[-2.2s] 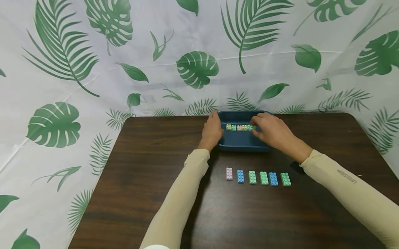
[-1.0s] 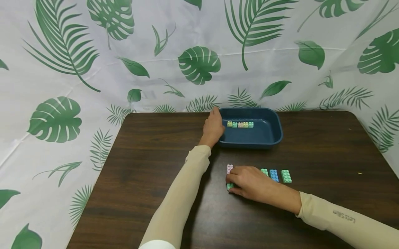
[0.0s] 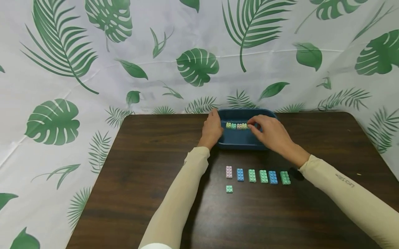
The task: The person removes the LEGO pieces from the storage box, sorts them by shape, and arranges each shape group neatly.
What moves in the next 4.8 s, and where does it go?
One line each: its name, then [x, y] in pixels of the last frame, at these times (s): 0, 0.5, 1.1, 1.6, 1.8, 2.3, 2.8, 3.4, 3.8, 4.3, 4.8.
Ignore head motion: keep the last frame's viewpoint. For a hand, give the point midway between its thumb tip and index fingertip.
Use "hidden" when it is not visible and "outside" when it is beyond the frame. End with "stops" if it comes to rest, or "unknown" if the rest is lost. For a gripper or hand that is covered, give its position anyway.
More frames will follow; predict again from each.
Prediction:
small green square LEGO brick: [249, 126] [250, 126] [249, 127] [251, 126] [252, 136] [243, 181] [242, 189] stops
right hand: [249, 127] [250, 126] [251, 127] [252, 127] [253, 138] [245, 182] [242, 189] [241, 185] [244, 142] [244, 126] [246, 128]

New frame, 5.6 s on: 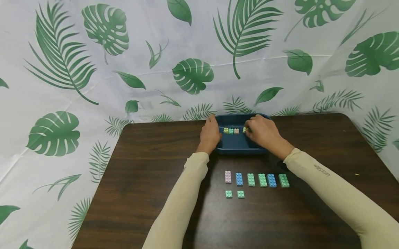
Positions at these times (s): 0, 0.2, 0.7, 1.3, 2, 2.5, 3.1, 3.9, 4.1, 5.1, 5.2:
small yellow square LEGO brick: [244, 129] [249, 131] [253, 155] [254, 191] stops
small pink square LEGO brick: [236, 131] [236, 131] [236, 131] [236, 131] [236, 131] [236, 131] [236, 131] [236, 131] [235, 131] [264, 187] [265, 191]
right hand: [248, 130] [253, 133] [257, 159] [256, 192] [254, 195] [251, 154] [237, 128] [236, 131] [236, 130] [263, 188] [264, 192]

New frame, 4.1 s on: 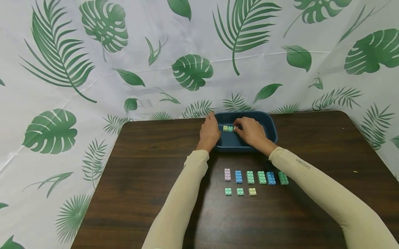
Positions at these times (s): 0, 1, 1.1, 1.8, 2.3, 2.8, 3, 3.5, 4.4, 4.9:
small pink square LEGO brick: [235, 129] [263, 184] [264, 189] stops
small green square LEGO brick: [231, 129] [231, 129] [231, 129] [231, 129] [231, 129] [231, 129] [231, 129] [230, 128] [235, 127] [268, 166]
right hand: [235, 128] [263, 185] [264, 189] [263, 192] [265, 187] [243, 138] [237, 127] [232, 127] [236, 128] [268, 168]

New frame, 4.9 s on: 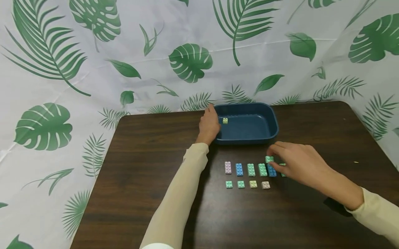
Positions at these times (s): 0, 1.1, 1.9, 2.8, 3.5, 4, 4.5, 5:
small green square LEGO brick: [269, 159] [276, 185] stops
small yellow square LEGO brick: [225, 120] [225, 120] [225, 120] [226, 120] [230, 122] [234, 124] [268, 161] [287, 181]
right hand: [270, 162] [276, 187] [269, 155] [228, 119] [228, 122] [235, 125] [270, 163] [289, 182]

